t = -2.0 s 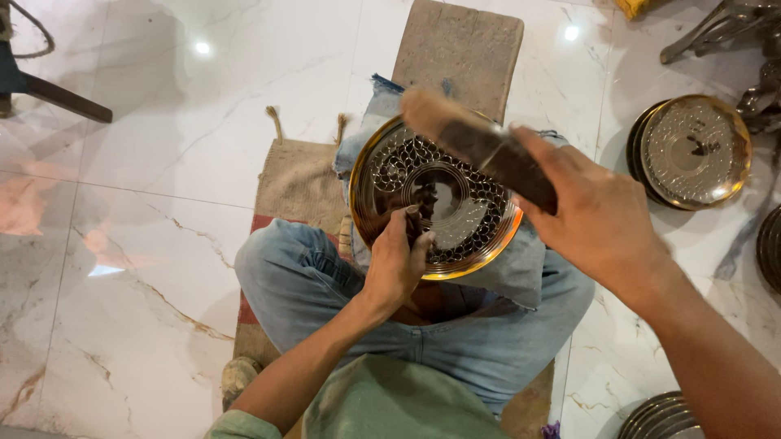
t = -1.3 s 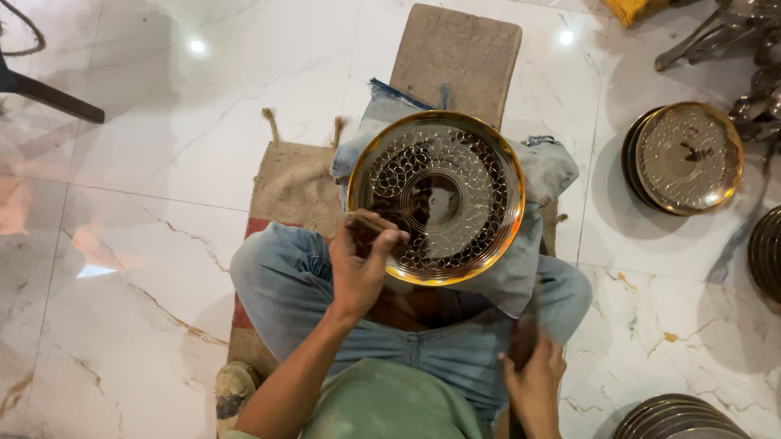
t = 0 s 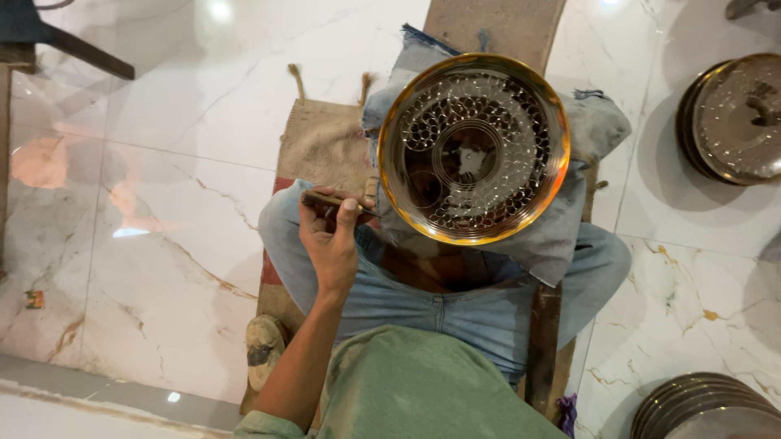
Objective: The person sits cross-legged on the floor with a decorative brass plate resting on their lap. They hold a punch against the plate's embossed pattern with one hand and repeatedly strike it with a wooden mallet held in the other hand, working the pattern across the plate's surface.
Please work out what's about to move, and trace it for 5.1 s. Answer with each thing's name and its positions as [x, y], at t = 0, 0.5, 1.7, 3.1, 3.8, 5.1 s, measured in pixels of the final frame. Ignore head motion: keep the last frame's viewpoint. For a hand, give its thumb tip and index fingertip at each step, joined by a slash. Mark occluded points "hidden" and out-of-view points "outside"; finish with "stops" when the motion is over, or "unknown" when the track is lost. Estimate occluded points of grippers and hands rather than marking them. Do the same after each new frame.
wooden mallet stick: [543, 341] [543, 341] [546, 327] [525, 88] [616, 225] [574, 160]
small metal punch: [334, 202] [336, 206] [404, 204] [416, 194] [459, 186] [452, 193]
left hand: [350, 200]/[335, 191] [351, 204]/[336, 193] [418, 203]/[402, 199] [433, 198]/[422, 191] [458, 203]/[467, 185] [470, 205]/[456, 185]

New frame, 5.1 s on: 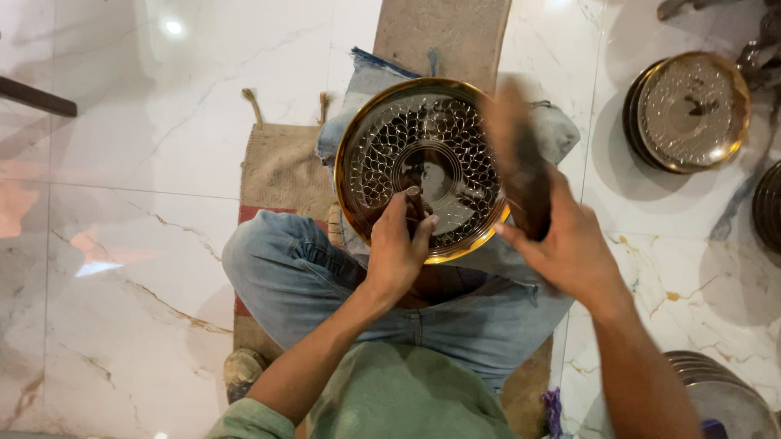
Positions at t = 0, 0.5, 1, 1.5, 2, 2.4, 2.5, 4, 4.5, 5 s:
wooden mallet stick: [522, 171] [583, 207] [571, 251] [553, 333] [571, 340] [562, 319] [526, 301] [566, 230] [516, 304] [533, 286]
small metal punch: [415, 206] [428, 205] [471, 222] [472, 260] [483, 245] [476, 242] [475, 239] [443, 200] [468, 243] [471, 234]
left hand: [434, 216]/[418, 198] [433, 221]/[434, 196] [463, 242]/[481, 221] [454, 269]/[475, 267] [462, 258]/[492, 250] [459, 258]/[482, 248] [458, 255]/[479, 245] [447, 218]/[454, 191] [448, 252]/[480, 239] [452, 244]/[483, 231]
right hand: [502, 220]/[549, 157] [544, 211]/[516, 143] [547, 286]/[588, 245] [514, 328]/[561, 318] [514, 334]/[585, 318] [511, 324]/[558, 290] [515, 320]/[559, 284] [553, 240]/[567, 178] [508, 320]/[551, 296] [511, 303]/[564, 276]

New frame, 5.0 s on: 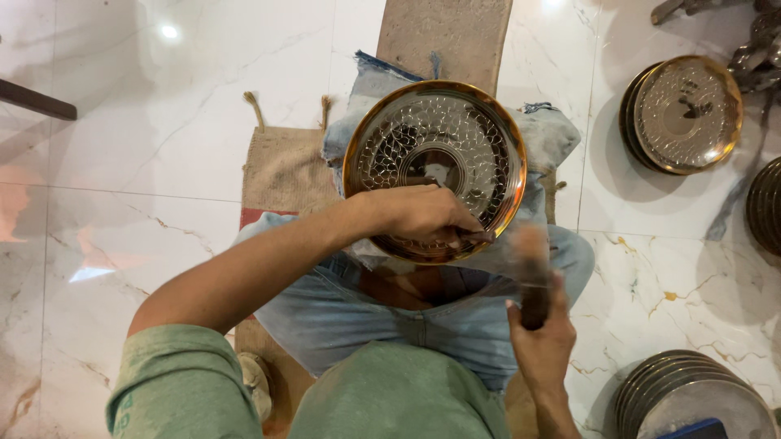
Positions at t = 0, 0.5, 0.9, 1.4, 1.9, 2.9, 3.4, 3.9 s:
wooden mallet stick: [533, 287] [550, 241] [524, 186] [539, 154] [539, 161] [565, 276] [572, 202] [583, 193]
small metal punch: [472, 235] [403, 168] [402, 185] [409, 185] [432, 178] [474, 199] [452, 186] [408, 184]
left hand: [454, 246]/[484, 232] [423, 190]/[418, 163] [425, 195]/[411, 179] [425, 193]/[408, 173] [438, 195]/[438, 171] [461, 218]/[488, 197] [452, 201]/[466, 179] [428, 188]/[415, 182]
right hand: [512, 304]/[564, 277] [509, 261]/[559, 220] [502, 215]/[555, 163] [519, 197]/[564, 144] [551, 195]/[534, 132] [523, 280]/[584, 258] [545, 244]/[579, 191] [545, 191]/[509, 133]

